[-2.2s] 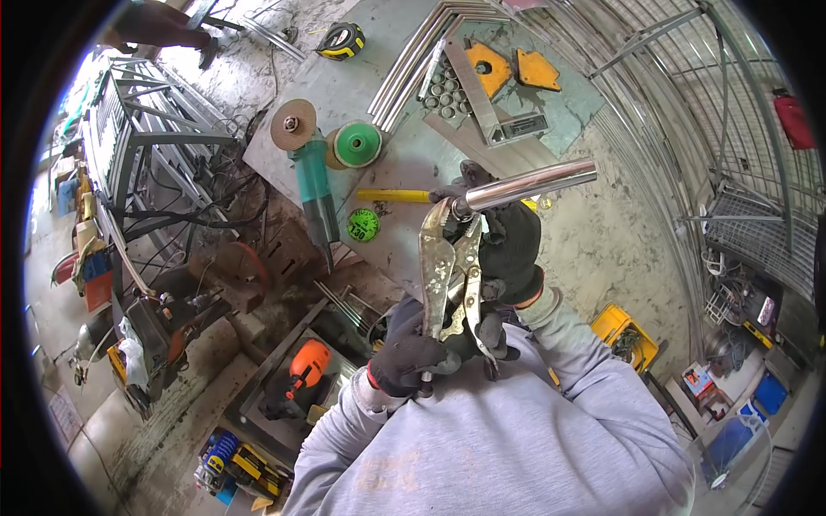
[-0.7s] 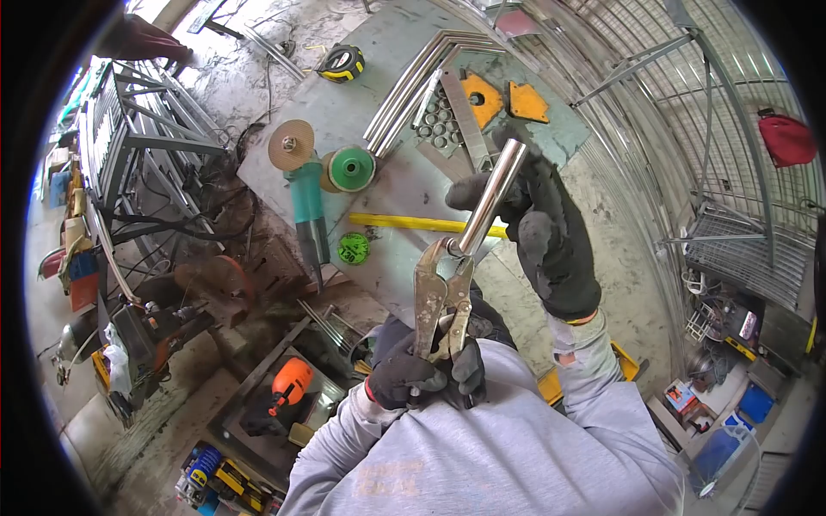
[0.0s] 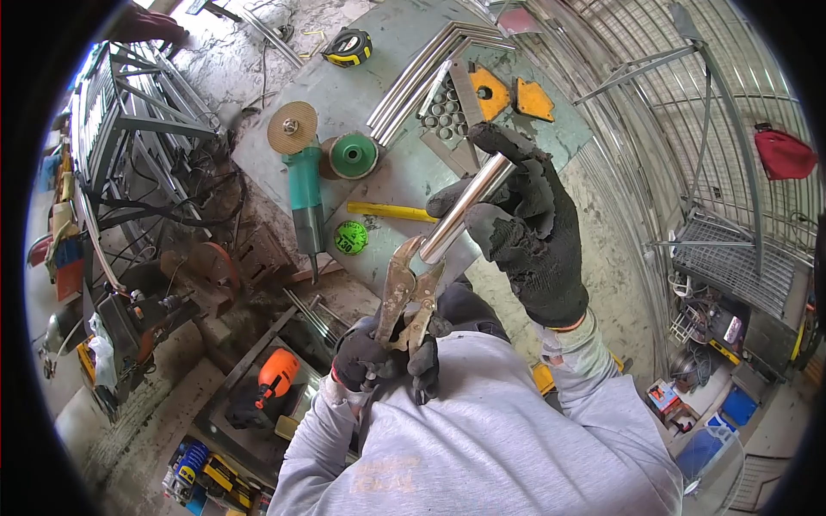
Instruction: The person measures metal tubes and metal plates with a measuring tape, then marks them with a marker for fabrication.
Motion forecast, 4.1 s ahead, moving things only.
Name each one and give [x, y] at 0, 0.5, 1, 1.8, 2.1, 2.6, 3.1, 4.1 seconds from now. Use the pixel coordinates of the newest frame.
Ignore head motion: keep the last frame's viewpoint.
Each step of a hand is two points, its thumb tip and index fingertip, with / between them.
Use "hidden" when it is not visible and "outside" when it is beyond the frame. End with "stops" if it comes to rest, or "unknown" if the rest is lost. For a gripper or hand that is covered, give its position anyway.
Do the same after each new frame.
metal locking pliers: [407, 301] [405, 295] [405, 295] [406, 277] [389, 254] [386, 143] [453, 120] [441, 138]
bent stainless steel tube: [465, 209] [467, 205] [465, 206] [446, 166] [460, 147] [523, 239] [535, 276] [487, 211]
left hand: [396, 351]/[430, 325] [378, 351]/[428, 316] [381, 353]/[426, 315] [387, 350]/[423, 314] [376, 334]/[377, 296] [414, 194]/[405, 180] [467, 162]/[451, 132] [421, 267]/[416, 241]
right hand: [463, 222]/[471, 140] [470, 207]/[486, 138] [472, 212]/[483, 136] [427, 257]/[419, 211] [432, 227]/[427, 196] [568, 211]/[555, 193] [579, 261]/[557, 237] [462, 253]/[456, 220]

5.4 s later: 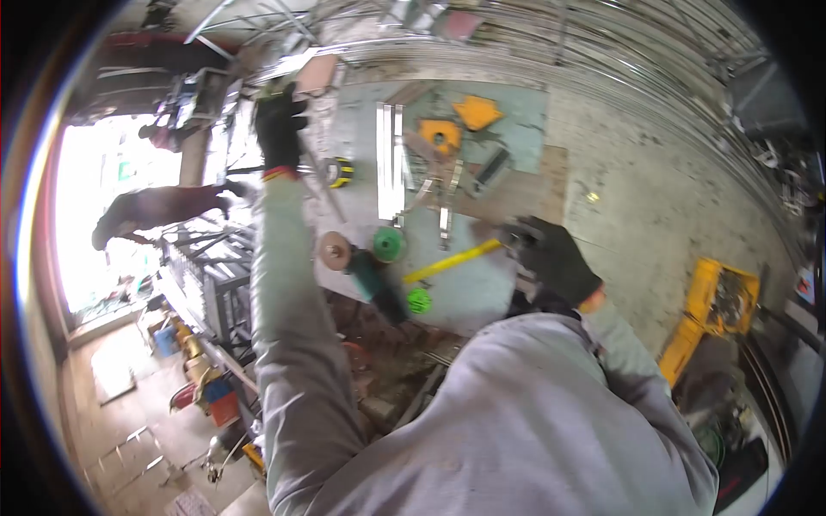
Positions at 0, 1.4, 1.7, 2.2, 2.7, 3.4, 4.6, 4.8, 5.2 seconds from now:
metal locking pliers: [439, 187] [440, 171] [423, 216] [408, 286] [407, 307] [454, 293] [443, 292] [445, 289] [440, 295]
bent stainless steel tube: [314, 168] [361, 163] stops
small steel ring piece: hidden hidden [500, 228] [492, 236] [465, 239] [422, 289] [406, 286] stops
left hand: [284, 94]/[281, 79] [440, 210]/[423, 184] [424, 255]/[422, 231] [409, 316]/[438, 299] [405, 347]/[432, 326] [451, 372]/[459, 335] [433, 370]/[456, 317] [435, 364]/[462, 315] [437, 366]/[458, 322]
right hand: [517, 252]/[506, 230] [510, 216]/[496, 205] [523, 226]/[508, 213] [505, 232]/[488, 223] [478, 233]/[458, 228] [416, 284]/[397, 263] [401, 281]/[390, 252] [402, 279]/[392, 260] [407, 281]/[397, 269]

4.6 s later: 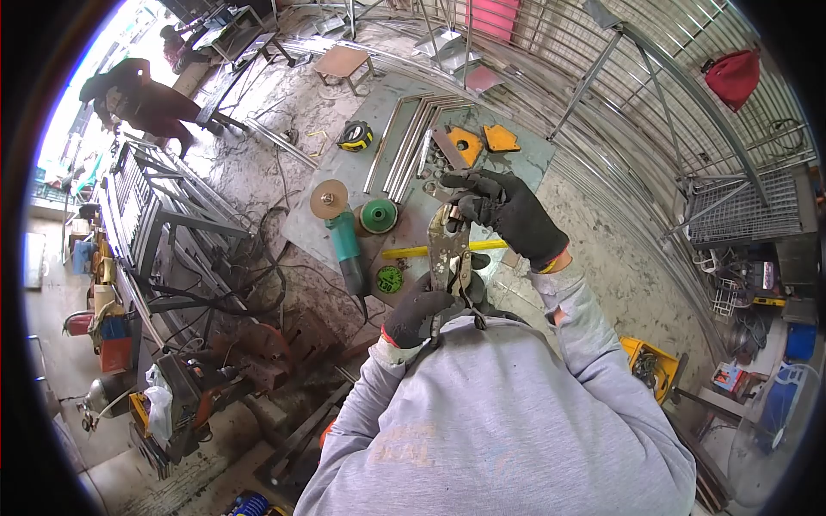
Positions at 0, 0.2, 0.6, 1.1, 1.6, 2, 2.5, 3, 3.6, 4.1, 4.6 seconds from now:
metal locking pliers: [448, 255] [448, 255] [443, 259] [444, 259] [439, 257] [439, 256] [441, 259] [427, 259] [487, 230] stops
left hand: [453, 303]/[477, 265] [451, 303]/[480, 267] [453, 304]/[479, 270] [455, 303]/[477, 268] [447, 298]/[470, 272] [451, 299]/[467, 280] [453, 312]/[459, 299] [431, 304]/[431, 274] [419, 279]/[441, 298] [437, 268]/[445, 268] [444, 268]/[442, 273]
right hand: [461, 203]/[447, 184] [466, 199]/[445, 191] [462, 208]/[442, 203] [469, 202]/[445, 203] [471, 199]/[443, 201] [466, 203]/[441, 202] [456, 208]/[444, 198] [487, 218]/[470, 230] [510, 206]/[487, 223] [515, 206]/[496, 208] [509, 205]/[497, 208]

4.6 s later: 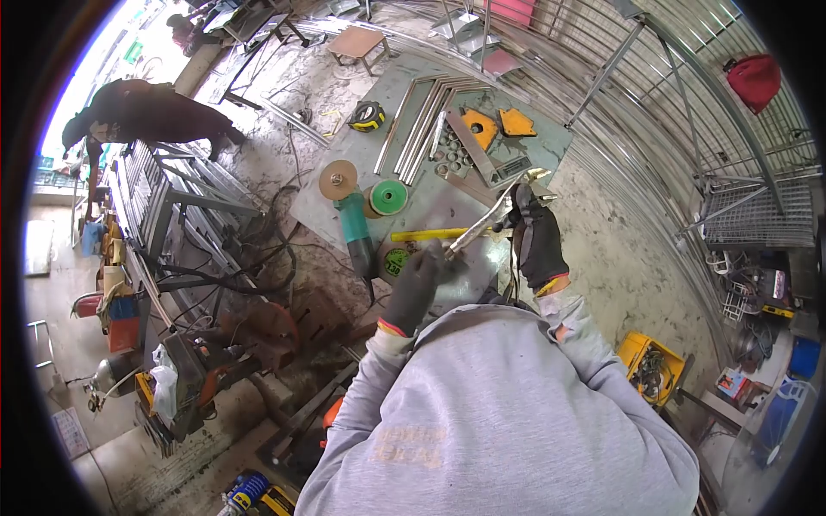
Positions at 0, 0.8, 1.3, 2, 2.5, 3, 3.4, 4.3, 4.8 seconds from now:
left hand: [452, 253]/[450, 259] [460, 265]/[442, 259] [460, 266]/[445, 260] [431, 243]/[467, 259] [431, 249]/[454, 259] [463, 265]/[444, 269] [426, 243]/[470, 273] [452, 257]/[448, 239] [458, 259]/[460, 261]
right hand: [522, 192]/[510, 194] [518, 198]/[506, 201] [522, 194]/[504, 201] [525, 194]/[505, 198] [519, 197]/[510, 213] [521, 197]/[507, 204] stops

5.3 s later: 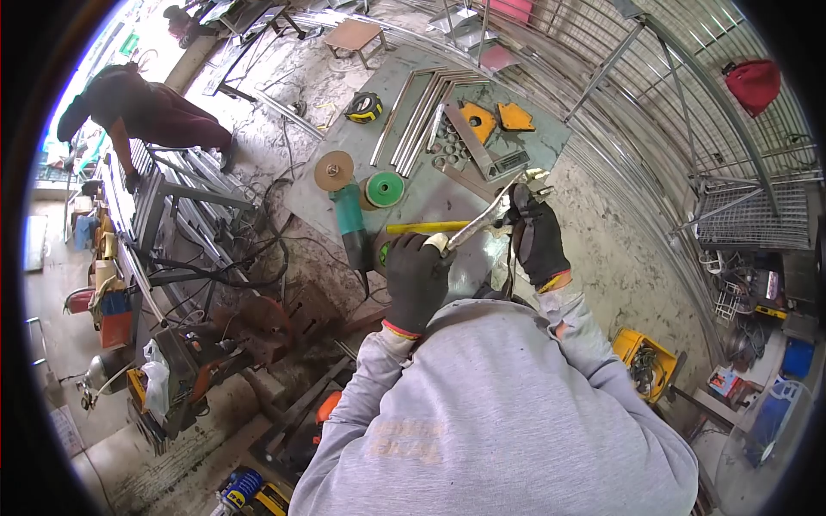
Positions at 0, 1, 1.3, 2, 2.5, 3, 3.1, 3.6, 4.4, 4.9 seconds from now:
metal locking pliers: [498, 210] [461, 214] [432, 212] [409, 216] [412, 210] [377, 193] [376, 192] [364, 214] [372, 229] [449, 232]
small steel ring piece: hidden hidden hidden [494, 175] hidden hidden hidden [506, 196] [480, 181] hidden
left hand: [456, 251]/[447, 242] [467, 278]/[491, 251] [468, 269]/[475, 242] [410, 228]/[445, 214] [428, 258]/[422, 228] [421, 214]/[434, 173] [428, 210]/[428, 170] [373, 228]/[382, 180] [367, 244]/[377, 192] [463, 301]/[457, 263]
right hand: [525, 191]/[505, 196] [453, 209]/[456, 187] [498, 177]/[482, 166] [509, 165]/[485, 154] [487, 175]/[474, 162] [450, 245]/[440, 257] [446, 249]/[450, 240] [517, 190]/[494, 182] [494, 174]/[468, 163] [460, 159]/[432, 160]

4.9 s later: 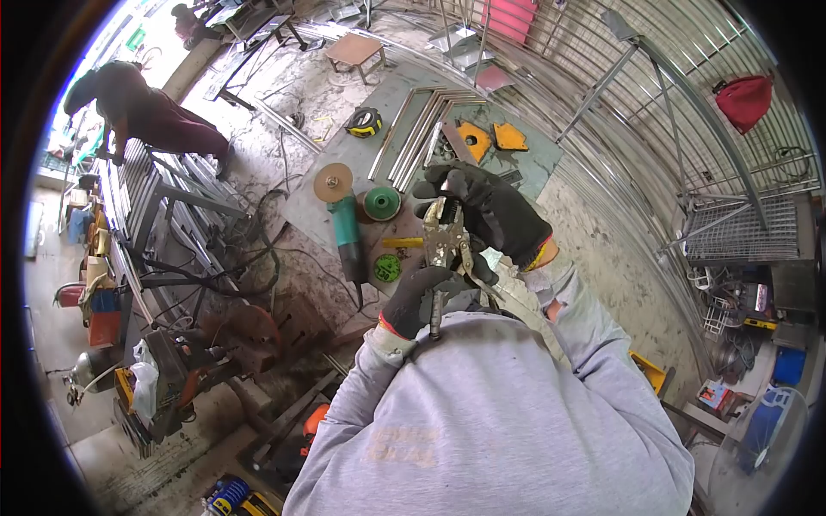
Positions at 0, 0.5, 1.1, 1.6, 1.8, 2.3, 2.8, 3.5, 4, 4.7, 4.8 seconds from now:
metal locking pliers: [445, 245] [445, 252] [434, 248] [413, 226] [424, 221] [401, 217] [416, 230] [424, 236] [415, 233] [424, 208] [420, 208]
left hand: [457, 312]/[453, 274] [462, 291]/[467, 272] [452, 285]/[453, 270] [436, 247]/[446, 238] [452, 249]/[454, 228] [415, 214]/[436, 194] [432, 222]/[437, 219] [440, 235]/[442, 229] [430, 230]/[434, 223] [442, 212]/[453, 207] [441, 211]/[451, 211]
right hand: [461, 175]/[433, 174] [444, 190]/[422, 187] [448, 195]/[413, 189] [475, 218]/[446, 223] [459, 248]/[465, 205] [498, 226]/[475, 227] [449, 282]/[449, 295] [460, 306]/[456, 300] [451, 300]/[460, 296] [439, 286]/[450, 250] [439, 287]/[449, 254]

